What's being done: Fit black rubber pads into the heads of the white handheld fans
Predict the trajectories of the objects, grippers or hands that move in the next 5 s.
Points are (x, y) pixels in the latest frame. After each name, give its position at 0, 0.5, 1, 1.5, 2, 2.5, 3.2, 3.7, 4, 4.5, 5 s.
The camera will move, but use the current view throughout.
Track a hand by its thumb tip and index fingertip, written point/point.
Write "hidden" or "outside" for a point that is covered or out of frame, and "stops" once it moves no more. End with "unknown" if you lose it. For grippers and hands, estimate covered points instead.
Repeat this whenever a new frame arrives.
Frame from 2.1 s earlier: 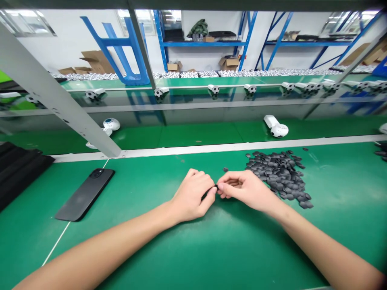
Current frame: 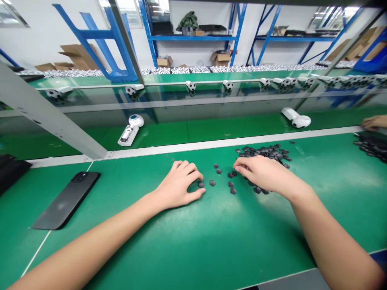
black rubber pad: (230, 175) (230, 175) (230, 175) (230, 175) (224, 167) (206, 177) (205, 182) (208, 182) (206, 182) (206, 184) (210, 184)
left hand: (203, 189)/(201, 182) (203, 187)/(201, 185) (202, 185)/(201, 185) (201, 185)/(200, 186) (202, 186)/(201, 183) (206, 184)/(204, 189) (205, 187)/(202, 191) (206, 187)/(202, 194) (205, 184)/(200, 192) (206, 189)/(204, 194) (206, 186)/(203, 193)
right hand: (239, 167)/(236, 172) (241, 170)/(244, 175) (239, 172)/(235, 172) (239, 174)/(234, 171) (227, 167)/(226, 170) (207, 179)/(210, 185) (209, 184)/(207, 186) (213, 181)/(209, 184) (212, 179)/(210, 182) (212, 186)/(206, 189) (217, 180)/(219, 186)

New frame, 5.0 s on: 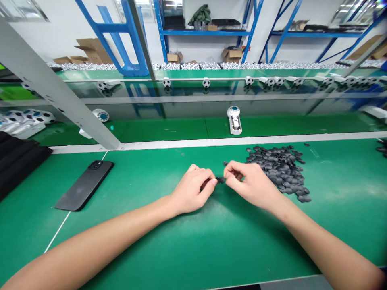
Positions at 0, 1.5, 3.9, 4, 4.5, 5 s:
white handheld fan: hidden hidden (207, 196) (203, 198) (206, 200) (201, 206)
left hand: (217, 182)/(213, 188) (217, 178)/(212, 188) (217, 178)/(207, 161) (209, 170)/(206, 159) (215, 177)/(208, 163) (219, 192)/(204, 167)
right hand: (228, 177)/(229, 183) (226, 171)/(236, 180) (220, 182)/(222, 181) (220, 179)/(222, 181) (216, 183)/(217, 187) (211, 185)/(220, 190)

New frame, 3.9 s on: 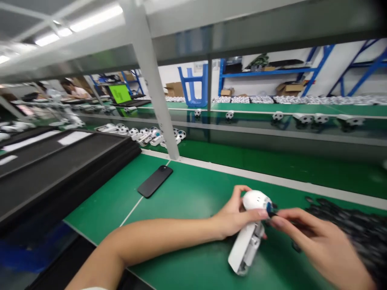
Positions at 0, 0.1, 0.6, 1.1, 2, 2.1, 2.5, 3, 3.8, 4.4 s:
white handheld fan: (251, 230) (247, 230) (249, 235) (243, 238) (222, 199) (221, 200) (228, 206) (243, 195) (245, 198) (221, 186)
black rubber pad: (272, 213) (264, 213) (264, 217) hidden hidden hidden hidden hidden hidden hidden
black rubber pad: hidden hidden hidden hidden (243, 202) (242, 202) (249, 201) (255, 203) (255, 206) hidden
left hand: (267, 215)/(253, 193) (259, 203)/(253, 191) (264, 214)/(254, 196) (267, 232)/(251, 199) (241, 187)/(235, 179) (242, 189)/(236, 180) (250, 200)/(241, 182) (256, 216)/(249, 180) (264, 217)/(250, 184) (238, 178)/(234, 172)
right hand: (270, 222)/(271, 222) (269, 218)/(270, 222) (264, 221)/(264, 226) (257, 220)/(267, 232) (246, 204)/(242, 200) (244, 203)/(243, 201) (254, 200)/(250, 201) (256, 204)/(256, 208) (253, 206)/(260, 203) (251, 220)/(249, 217)

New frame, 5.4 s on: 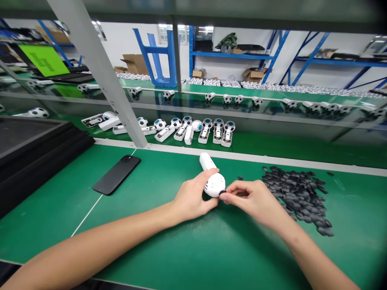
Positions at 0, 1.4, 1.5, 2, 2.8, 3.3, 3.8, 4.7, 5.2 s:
white handheld fan: (212, 176) (203, 168) (205, 171) (206, 162) (210, 167) (210, 167) (212, 166) (216, 172) (189, 140)
black rubber pad: hidden (235, 194) (235, 195) (226, 194) (215, 192) hidden hidden hidden hidden
black rubber pad: hidden hidden hidden hidden hidden (242, 178) (223, 182) hidden hidden
left hand: (216, 199)/(217, 171) (214, 180)/(210, 163) (216, 186)/(213, 167) (214, 192)/(214, 174) (224, 203)/(220, 185) (216, 186)/(216, 173) (216, 190)/(215, 172) (219, 196)/(220, 179) (196, 152)/(195, 149)
right hand: (222, 197)/(225, 200) (236, 195)/(236, 195) (235, 196)/(236, 195) (226, 197)/(225, 195) (212, 193)/(224, 198) (246, 174)/(243, 174) (225, 181)/(227, 184) (213, 185)/(223, 193) (245, 172)/(238, 172)

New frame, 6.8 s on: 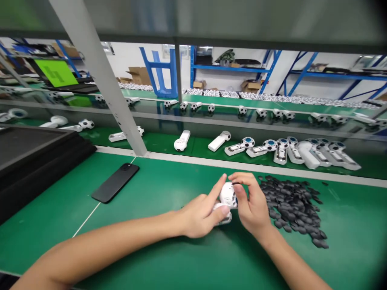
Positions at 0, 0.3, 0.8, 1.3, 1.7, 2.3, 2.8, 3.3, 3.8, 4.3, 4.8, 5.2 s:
white handheld fan: (226, 203) (204, 198) (199, 195) (200, 199) (205, 198) (213, 181) (211, 186) (214, 194) (217, 194) (210, 187) (209, 182) (207, 182)
black rubber pad: (226, 191) (221, 191) (218, 191) hidden hidden hidden hidden hidden hidden hidden hidden hidden
black rubber pad: hidden hidden hidden hidden (249, 213) (230, 199) (222, 191) (223, 203) hidden hidden hidden hidden
black rubber pad: hidden hidden hidden hidden hidden hidden hidden hidden hidden (232, 198) (220, 197) (218, 196)
left hand: (230, 214)/(224, 178) (221, 196)/(215, 174) (224, 197)/(214, 174) (221, 190)/(218, 184) (219, 184)/(215, 180) (222, 193)/(217, 169) (230, 207)/(219, 171) (229, 207)/(226, 185) (221, 216)/(235, 197) (216, 205)/(219, 184) (217, 203)/(217, 176) (225, 206)/(215, 179)
right hand: (239, 186)/(234, 183) (222, 193)/(224, 195) (221, 194)/(223, 198) (244, 189)/(242, 193) (248, 209)/(255, 214) (233, 198)/(234, 202) (220, 193)/(224, 195) (235, 188)/(233, 198) (253, 216)/(254, 213) (233, 201)/(233, 200) (217, 200)/(223, 205) (217, 198)/(228, 207)

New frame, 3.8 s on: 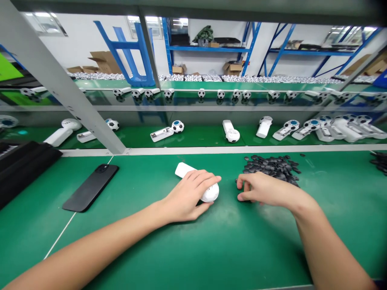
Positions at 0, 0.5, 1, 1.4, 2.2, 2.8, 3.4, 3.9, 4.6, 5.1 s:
white handheld fan: (200, 183) (194, 177) (195, 172) (194, 172) (194, 170) (194, 171) (192, 164) (191, 162) (193, 165) (194, 168)
black rubber pad: hidden (219, 184) (207, 185) (205, 184) hidden hidden hidden hidden hidden hidden
black rubber pad: hidden hidden hidden hidden (238, 181) (236, 175) (207, 184) (207, 186) (203, 185) hidden
left hand: (210, 203)/(222, 182) (204, 193)/(206, 172) (205, 191)/(203, 164) (213, 193)/(201, 167) (205, 186)/(204, 170) (206, 191)/(201, 168) (199, 189)/(205, 171) (197, 188)/(205, 170) (200, 189)/(205, 173) (210, 195)/(208, 180)
right hand: (241, 197)/(241, 193) (220, 187)/(220, 185) (204, 189)/(211, 192) (204, 186)/(216, 193) (238, 174)/(238, 178) (237, 176)/(237, 181) (207, 187)/(206, 187) (208, 188)/(207, 190) (202, 188)/(206, 191) (200, 191)/(209, 195)

